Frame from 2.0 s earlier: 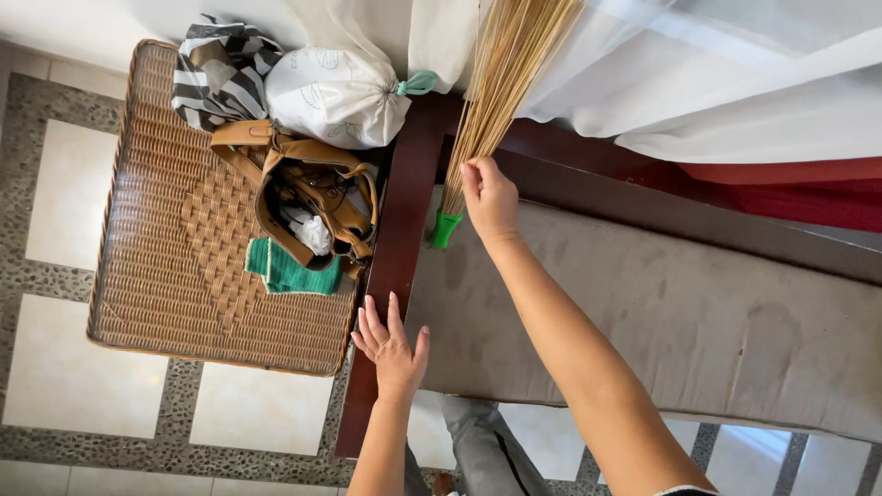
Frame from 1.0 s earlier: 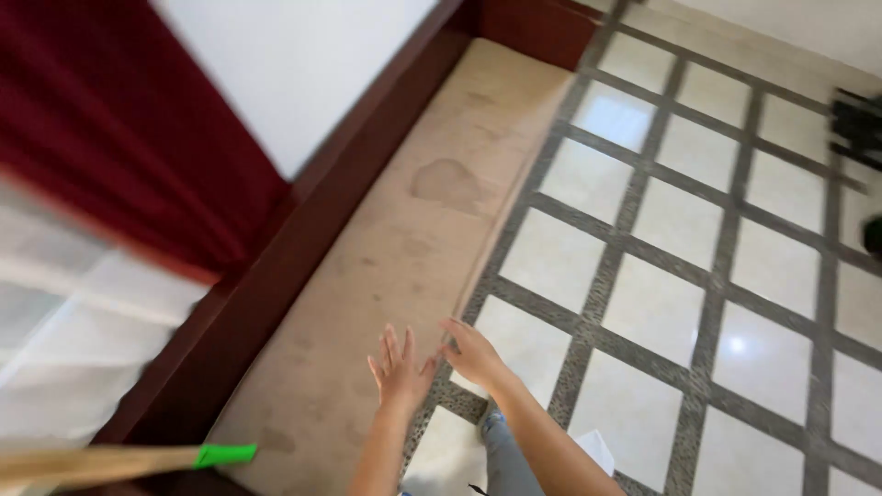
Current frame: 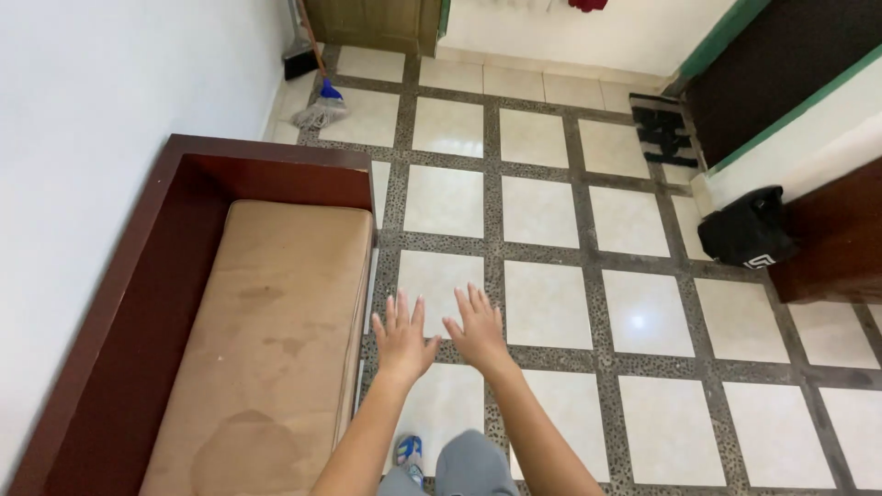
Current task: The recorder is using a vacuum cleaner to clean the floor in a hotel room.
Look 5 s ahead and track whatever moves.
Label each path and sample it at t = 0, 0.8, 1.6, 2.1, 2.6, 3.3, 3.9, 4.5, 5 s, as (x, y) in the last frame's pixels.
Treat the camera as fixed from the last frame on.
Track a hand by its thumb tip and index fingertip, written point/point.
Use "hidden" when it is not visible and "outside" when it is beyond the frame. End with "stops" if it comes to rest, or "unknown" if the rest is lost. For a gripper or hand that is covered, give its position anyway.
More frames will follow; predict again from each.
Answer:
grey long-handled broom with yellow band: (296, 39) (296, 39) (296, 39) (296, 39) outside outside outside outside outside
left hand: (437, 345)/(416, 303) (394, 66)/(369, 45) outside outside outside outside outside outside outside
right hand: (445, 323)/(458, 291) (392, 47)/(396, 29) outside outside outside outside outside outside outside

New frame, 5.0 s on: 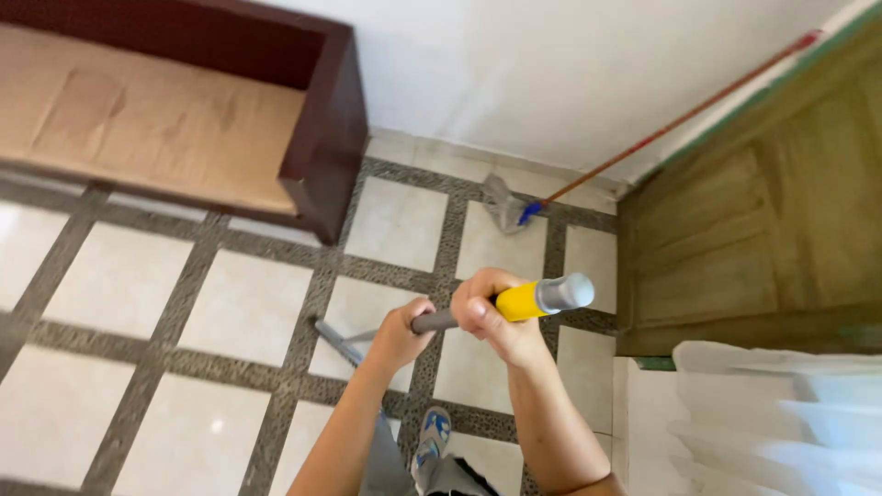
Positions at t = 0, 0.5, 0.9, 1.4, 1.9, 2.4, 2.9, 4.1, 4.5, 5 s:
grey long-handled broom with yellow band: (430, 321) (354, 309) (318, 298) (293, 236) (265, 215) (193, 234) (182, 204) (82, 202) (82, 167) (24, 162)
left hand: (434, 324)/(431, 317) (285, 314)/(280, 309) (208, 303)/(202, 292) (202, 198)/(193, 201) (136, 148)/(130, 167) (34, 164)/(19, 181) outside outside outside outside
right hand: (475, 305)/(481, 316) (179, 361)/(212, 358) (90, 288)/(130, 299) (81, 164)/(105, 169) outside/(23, 82) outside outside outside outside outside

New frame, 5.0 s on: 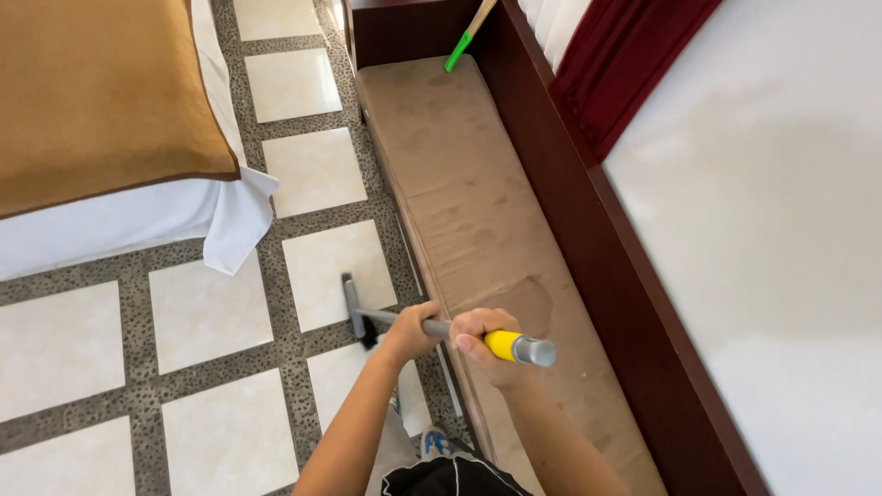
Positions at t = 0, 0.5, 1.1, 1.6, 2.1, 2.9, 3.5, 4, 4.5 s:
grey long-handled broom with yellow band: (433, 328) (415, 258) (359, 196) (390, 108) (387, 69) outside outside outside outside
left hand: (448, 329)/(433, 325) (433, 277)/(426, 267) (383, 210)/(371, 215) (408, 144)/(403, 138) (407, 104)/(396, 107) (364, 36)/(355, 38) (329, 8)/(320, 10) outside outside
right hand: (456, 337)/(474, 343) (416, 266)/(435, 275) (367, 171)/(390, 181) (376, 84)/(401, 91) (395, 26)/(420, 38) outside outside outside outside

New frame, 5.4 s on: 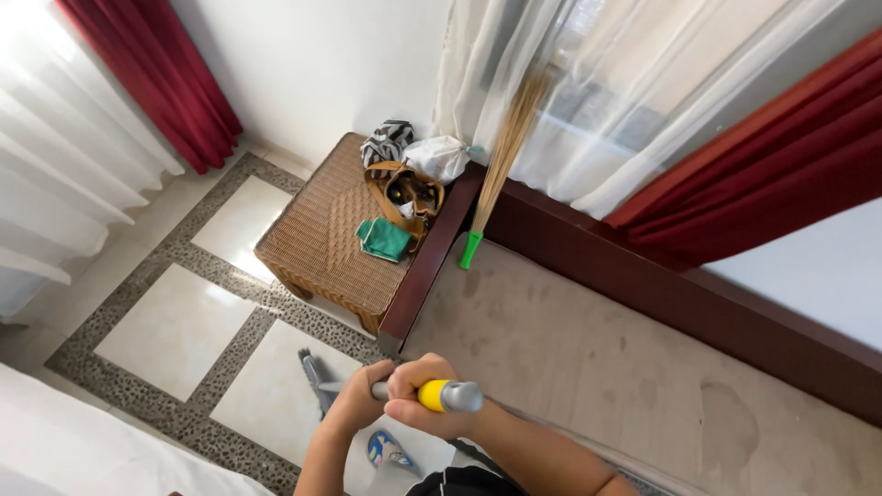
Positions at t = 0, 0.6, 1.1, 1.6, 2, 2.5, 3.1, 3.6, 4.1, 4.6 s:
grey long-handled broom with yellow band: (380, 391) (319, 371) (300, 283) (260, 248) (255, 212) (196, 183) (145, 176) (173, 131) (206, 124) (187, 86)
left hand: (400, 396)/(395, 384) (352, 378)/(341, 366) (340, 303)/(338, 288) (287, 271)/(279, 265) (295, 230)/(283, 233) (236, 219)/(231, 212) (191, 217)/(190, 206) (219, 169)/(220, 162) (242, 167)/(239, 159) (229, 132)/(228, 124)
right hand: (390, 410)/(419, 406) (308, 406)/(336, 401) (276, 283)/(305, 282) (256, 221)/(286, 219) (229, 200)/(258, 202) (162, 150)/(185, 157) (100, 145)/(116, 157) (108, 107)/(121, 118) (175, 82)/(191, 94) (127, 46)/(137, 55)

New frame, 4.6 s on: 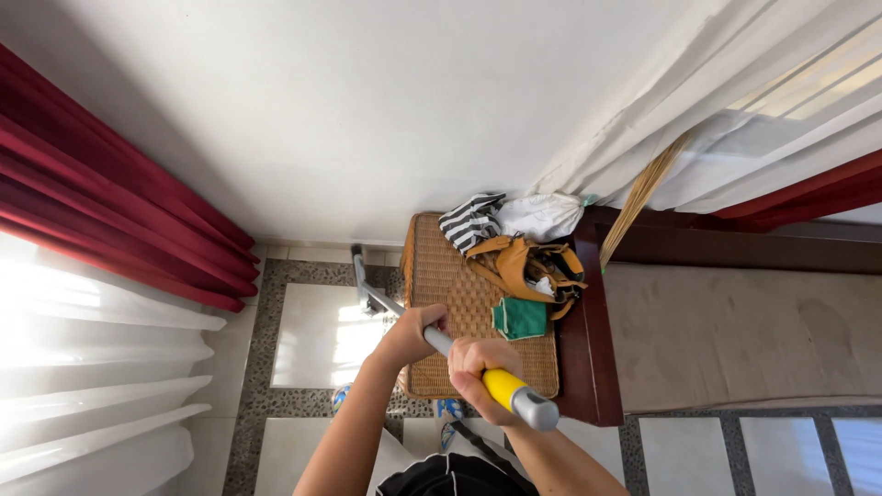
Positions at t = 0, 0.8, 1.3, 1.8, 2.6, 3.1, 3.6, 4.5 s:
grey long-handled broom with yellow band: (437, 339) (350, 309) (302, 306) (237, 275) (209, 175) (153, 205) (102, 332) (23, 486)
left hand: (447, 340)/(438, 330) (389, 316)/(384, 307) (349, 295)/(338, 296) (279, 279)/(268, 276) (250, 188)/(237, 188) (188, 196)/(186, 212) (140, 310)/(146, 325) (55, 447)/(80, 450)
right hand: (450, 376)/(477, 385) (309, 337)/(336, 346) (267, 337)/(309, 336) (214, 269)/(249, 259) (182, 129)/(206, 114) (123, 163)/(143, 141) (33, 311)/(39, 272) outside

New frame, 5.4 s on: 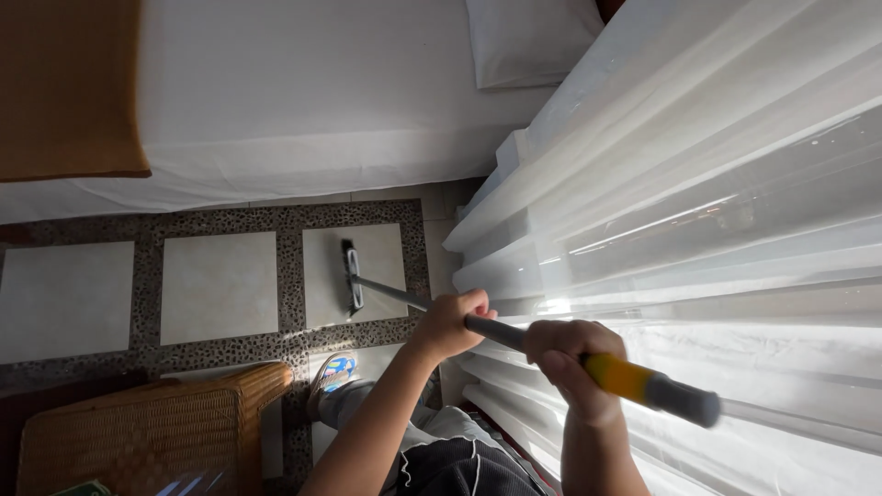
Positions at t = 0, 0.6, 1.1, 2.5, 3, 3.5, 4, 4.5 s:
grey long-handled broom with yellow band: (485, 328) (431, 359) (418, 390) (385, 245) (471, 189) (488, 176) (487, 146) (472, 175)
left hand: (497, 315)/(478, 317) (456, 358)/(441, 355) (437, 385)/(426, 378) (415, 258)/(409, 254) (493, 207)/(478, 211) (499, 196)/(487, 197) (503, 186)/(497, 181) (485, 213)/(466, 209)
right hand: (549, 356)/(571, 369) (444, 368)/(461, 374) (455, 423)/(466, 441) (380, 248)/(404, 250) (486, 175)/(511, 183) (515, 157)/(531, 160) (485, 121)/(491, 131) (518, 144)/(525, 165)

